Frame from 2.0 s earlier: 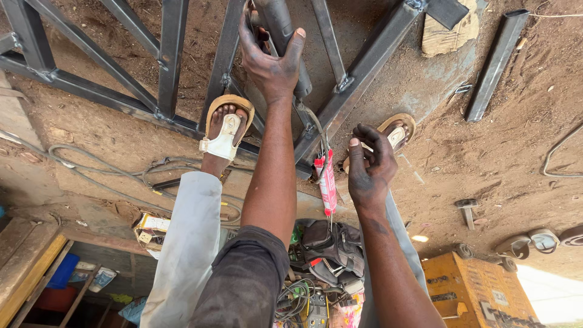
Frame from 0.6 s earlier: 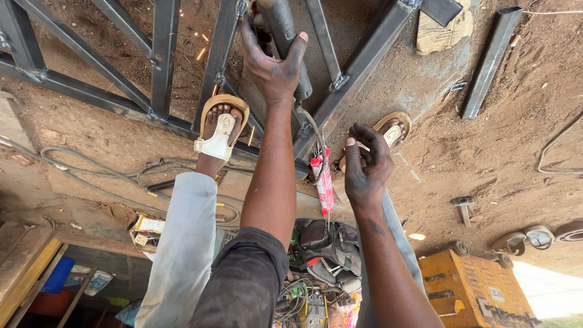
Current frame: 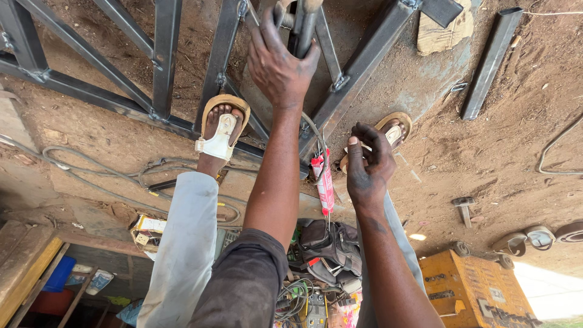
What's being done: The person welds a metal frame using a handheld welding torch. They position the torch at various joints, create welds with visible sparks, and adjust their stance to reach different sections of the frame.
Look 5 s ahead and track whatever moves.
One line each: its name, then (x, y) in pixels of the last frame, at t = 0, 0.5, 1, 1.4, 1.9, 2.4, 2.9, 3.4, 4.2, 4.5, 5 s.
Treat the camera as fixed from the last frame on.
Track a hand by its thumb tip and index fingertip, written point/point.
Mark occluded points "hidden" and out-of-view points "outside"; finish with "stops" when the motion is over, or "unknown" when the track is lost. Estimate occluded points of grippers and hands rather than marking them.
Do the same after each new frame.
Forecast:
black welding torch (electrode holder): (302, 18) (302, 22) (324, 26) (325, 15) stops
left hand: (311, 43)/(263, 10) (316, 41)/(258, 7) (326, 63)/(286, 22) (310, 68)/(289, 26) (317, 75)/(286, 27) (323, 78)/(285, 31) (314, 74)/(288, 29) (321, 72)/(281, 26) (325, 75)/(278, 27) (323, 76)/(280, 26) (320, 75)/(280, 24)
right hand: (353, 138)/(358, 128) (352, 137)/(361, 121) (309, 54)/(326, 20) (299, 26)/(325, 11) (301, 22)/(325, 10) (292, 18)/(318, 10) (293, 15)/(314, 12) (302, 15)/(331, 10) (296, 17)/(320, 7) (295, 11)/(325, 6) (292, 13)/(317, 7)

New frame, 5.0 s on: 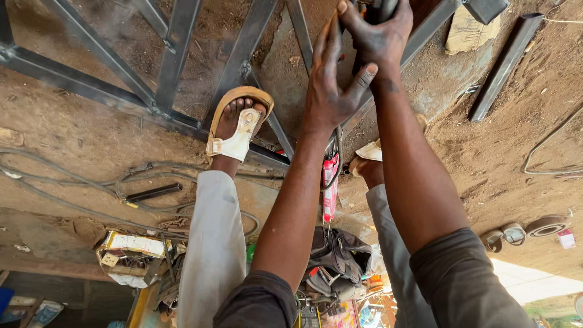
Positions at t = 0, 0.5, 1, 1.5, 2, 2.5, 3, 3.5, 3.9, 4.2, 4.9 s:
black welding torch (electrode holder): (379, 8) (379, 4) (379, 6) (382, 6) (381, 8) (381, 9) (382, 10) (389, 17) (430, 82) (436, 132) (460, 175)
left hand: (373, 67)/(333, 13) (376, 64)/(334, 15) (377, 68)/(335, 11) (379, 67)/(337, 12) (378, 66)/(337, 13) (379, 67)/(338, 14) (380, 71)/(340, 17) (378, 74)/(342, 20) (395, 112)/(386, 86) (396, 152)/(400, 130) (427, 197)/(427, 181)
right hand: (343, 3)/outside (346, 1)/outside (348, 4)/(378, 2) (351, 1)/outside (350, 3)/(367, 0) (353, 4)/outside (350, 8)/outside (356, 17)/outside (400, 88)/(429, 73) (407, 134)/(430, 124) (431, 179)/(447, 167)

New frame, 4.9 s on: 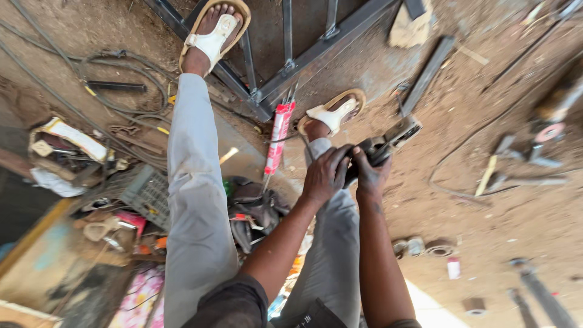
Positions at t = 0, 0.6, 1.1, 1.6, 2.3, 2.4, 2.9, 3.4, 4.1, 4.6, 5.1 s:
black welding torch (electrode holder): (378, 149) (454, 110) (405, 103) (324, 122) (242, 92) (243, 96) (232, 80) (231, 71) (234, 68) (228, 68) (228, 67)
left hand: (346, 159)/(350, 146) (413, 140)/(408, 127) (378, 134)/(376, 127) (333, 140)/(336, 126) (260, 102)/(256, 98) (259, 102)/(249, 100) (237, 73)/(231, 75) (242, 70)/(228, 71) (240, 71)/(224, 71) (240, 71)/(225, 70) (239, 71)/(229, 69)
right hand: (357, 151)/(373, 145) (430, 118)/(454, 98) (399, 122)/(405, 93) (330, 133)/(319, 102) (248, 107)/(250, 88) (245, 97)/(246, 80) (231, 73)/(238, 68) (219, 70)/(235, 66) (233, 68)/(249, 70) (217, 74)/(225, 58) (217, 73)/(225, 61)

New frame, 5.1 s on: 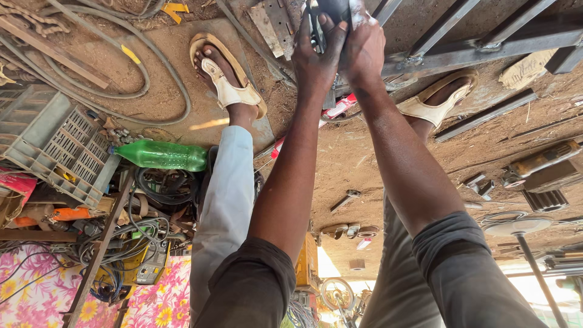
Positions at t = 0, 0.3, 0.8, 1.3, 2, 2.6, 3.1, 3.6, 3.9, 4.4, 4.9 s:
right hand: (323, 14)/(341, 1) (333, 19)/(339, 16) (325, 18)/(337, 7) (329, 16)/(335, 13) (325, 19)/(336, 16) (326, 18)/(338, 16) (329, 19)/(340, 19) (331, 20)/(344, 18) (328, 19)/(338, 10) (331, 18)/(342, 21) (331, 16)/(341, 11)

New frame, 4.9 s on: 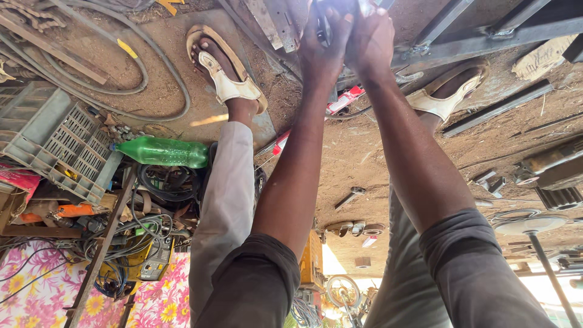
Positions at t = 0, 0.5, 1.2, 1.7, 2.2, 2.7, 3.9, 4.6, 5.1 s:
black welding torch (electrode holder): (339, 7) outside outside outside outside outside outside stops
left hand: (349, 21)/(313, 1) (348, 29)/outside outside outside outside outside outside outside outside
right hand: (336, 11)/(348, 6) (328, 14)/outside outside outside outside outside outside outside outside

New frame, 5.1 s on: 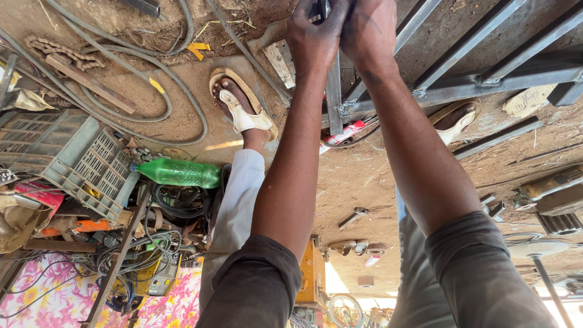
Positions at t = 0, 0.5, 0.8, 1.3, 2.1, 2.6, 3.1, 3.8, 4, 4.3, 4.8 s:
black welding torch (electrode holder): (322, 7) (338, 10) (353, 58) (390, 33) outside outside outside outside outside outside outside
left hand: (345, 0)/(329, 5) (340, 11)/(325, 3) (332, 111)/(328, 92) (364, 125)/(361, 100) (330, 160)/(322, 135) (326, 159)/(318, 135) stops

